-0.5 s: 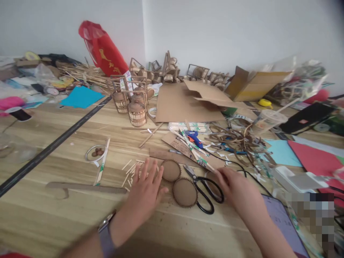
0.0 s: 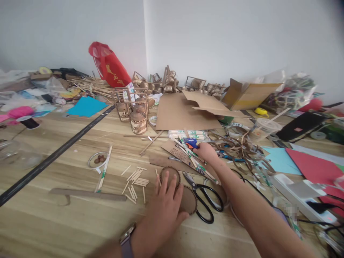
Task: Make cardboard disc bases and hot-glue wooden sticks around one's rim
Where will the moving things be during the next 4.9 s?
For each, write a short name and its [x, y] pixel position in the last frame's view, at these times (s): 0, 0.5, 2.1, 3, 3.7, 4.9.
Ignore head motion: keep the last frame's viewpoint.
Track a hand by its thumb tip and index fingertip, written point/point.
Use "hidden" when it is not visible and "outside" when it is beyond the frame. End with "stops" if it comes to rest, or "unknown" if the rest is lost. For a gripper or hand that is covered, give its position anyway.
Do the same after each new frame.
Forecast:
blue hot glue gun: [192, 144] [199, 130] [283, 144] [208, 182] [207, 193] [204, 211]
rimmed cardboard disc: [187, 201] [187, 201] [187, 201] [173, 195] [185, 205] [164, 190]
left hand: [190, 215]/[183, 185] [190, 218]/[184, 186] [192, 176]/[191, 164] [180, 215]/[178, 177] [186, 232]/[191, 189] [173, 202]/[168, 171]
right hand: [193, 149]/[195, 146] [204, 138]/[207, 135] [260, 149]/[260, 155] [195, 185]/[197, 187] [191, 196]/[193, 191] [187, 208]/[192, 216]

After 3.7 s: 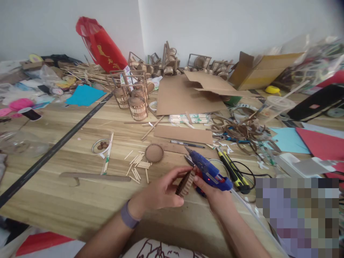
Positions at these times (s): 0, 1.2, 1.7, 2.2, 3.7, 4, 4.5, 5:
blue hot glue gun: [209, 172] [208, 189] [209, 190] [211, 190] [207, 189] stops
rimmed cardboard disc: [186, 183] [165, 170] [165, 171] [166, 172] stops
left hand: [187, 205]/[192, 169] [174, 181]/[168, 152] [171, 178]/[169, 152] [170, 178]/[170, 154] [173, 182]/[173, 159] stops
right hand: [192, 176]/[195, 171] [188, 185]/[193, 192] [189, 187]/[195, 193] [192, 186]/[197, 192] stops

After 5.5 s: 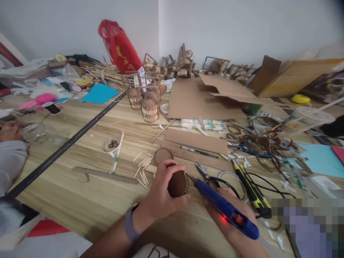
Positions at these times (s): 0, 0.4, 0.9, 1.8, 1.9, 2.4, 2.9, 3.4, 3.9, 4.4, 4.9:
right hand: [205, 199]/[214, 211] [204, 196]/[209, 201] [206, 204]/[212, 208] [209, 203]/[219, 213] [209, 202]/[218, 212] [206, 202]/[215, 209] [206, 202]/[216, 211] [205, 202]/[217, 212] [207, 200]/[216, 210] [206, 200]/[214, 209] [206, 200]/[218, 211]

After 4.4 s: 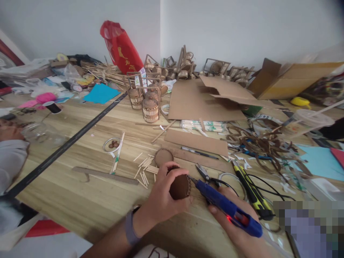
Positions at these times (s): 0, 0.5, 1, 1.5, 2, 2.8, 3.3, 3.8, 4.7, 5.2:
blue hot glue gun: [227, 206] [227, 206] [227, 206] [227, 207] [228, 208] [227, 211] [228, 212] [228, 211] [215, 190] [205, 193]
left hand: [189, 198]/[188, 173] [189, 197]/[188, 172] [189, 198]/[187, 172] [190, 198]/[187, 172] [190, 200]/[188, 173] [191, 200]/[188, 173] [190, 200]/[189, 173] [190, 200]/[188, 172] [223, 228]/[227, 246] [249, 241]/[247, 257]
right hand: [207, 202]/[215, 210] [207, 201]/[219, 212] [206, 201]/[218, 212] [208, 203]/[212, 210] [209, 205]/[213, 209] [207, 207]/[217, 212] [207, 205]/[219, 213] [206, 206]/[216, 210] [205, 187]/[208, 190] [206, 192]/[201, 192]

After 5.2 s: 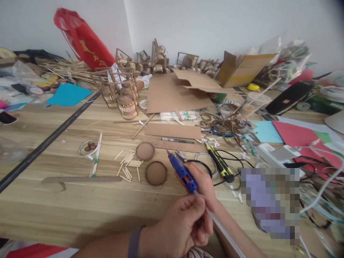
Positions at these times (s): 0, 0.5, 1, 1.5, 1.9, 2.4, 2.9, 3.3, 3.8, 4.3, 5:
blue hot glue gun: [182, 173] [182, 175] [183, 176] [195, 166] [195, 171] [193, 177] stops
rimmed cardboard disc: [156, 173] [156, 173] [156, 173] [159, 173] [160, 166] [155, 163] stops
left hand: [207, 196]/[211, 211] [203, 199]/[204, 213] [207, 202]/[210, 219] [166, 184]/[165, 160] [165, 171]/[163, 153] [163, 168]/[159, 151] [164, 169]/[160, 151] [164, 169]/[163, 154] stops
right hand: [183, 172]/[179, 173] [182, 174]/[176, 172] [181, 175]/[177, 175] [185, 166]/[188, 170] [183, 172]/[184, 173] [180, 178]/[183, 180] [181, 178]/[184, 181] [180, 179]/[184, 181] [180, 177]/[187, 183] [181, 177]/[190, 183] [181, 179]/[184, 179]

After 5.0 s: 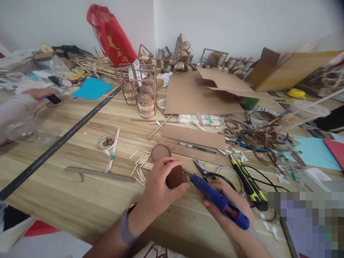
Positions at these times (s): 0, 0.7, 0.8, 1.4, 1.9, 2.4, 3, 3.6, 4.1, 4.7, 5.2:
blue hot glue gun: [218, 200] [220, 200] [220, 200] [221, 200] [222, 199] [224, 189] [226, 183] [226, 183] [223, 185] [216, 188] [218, 190]
rimmed cardboard disc: [175, 177] [176, 178] [176, 178] [176, 178] [176, 177] [176, 176] [173, 180] [183, 184] [188, 188] stops
left hand: [185, 181]/[183, 165] [186, 182]/[184, 165] [186, 182]/[184, 165] [186, 182]/[183, 165] [187, 182]/[184, 165] [186, 185]/[183, 162] [175, 191]/[178, 168] [187, 193]/[186, 170] [192, 198]/[190, 177] [190, 200]/[187, 173] [190, 203]/[188, 172]
right hand: [203, 197]/[207, 198] [203, 195]/[213, 202] [203, 195]/[213, 202] [204, 194]/[215, 202] [204, 194]/[215, 202] [208, 186]/[216, 195] [215, 180]/[213, 190] [205, 186]/[210, 182] [201, 188]/[208, 188] [196, 191]/[201, 188] [198, 192]/[201, 187]

